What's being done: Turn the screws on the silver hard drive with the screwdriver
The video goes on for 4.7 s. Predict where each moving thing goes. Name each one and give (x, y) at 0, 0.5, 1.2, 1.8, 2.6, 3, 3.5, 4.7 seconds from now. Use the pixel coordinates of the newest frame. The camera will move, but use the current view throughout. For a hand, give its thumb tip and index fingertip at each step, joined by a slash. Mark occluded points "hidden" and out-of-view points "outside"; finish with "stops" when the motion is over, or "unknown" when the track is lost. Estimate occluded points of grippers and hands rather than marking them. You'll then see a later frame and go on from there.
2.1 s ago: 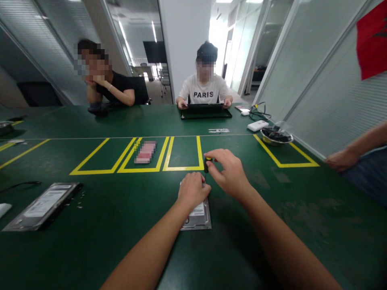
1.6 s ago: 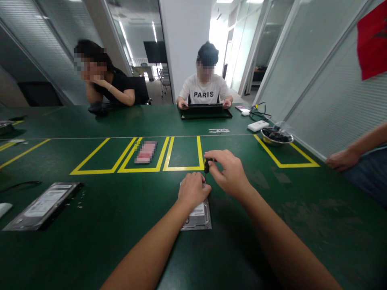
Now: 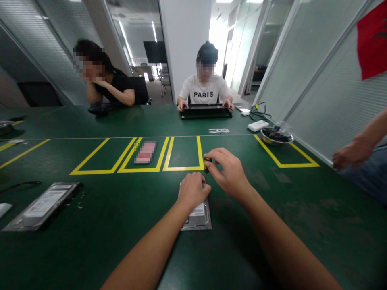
small black and yellow screwdriver: (206, 168) (207, 167) (206, 168) (207, 168) (207, 167) (206, 168) (206, 167) (234, 191)
right hand: (209, 162)/(204, 160) (211, 162)/(206, 159) (208, 163)/(207, 160) (210, 163)/(205, 160) (209, 162)/(205, 160) (209, 164)/(205, 159) (207, 167)/(205, 156) (234, 203)/(227, 199)

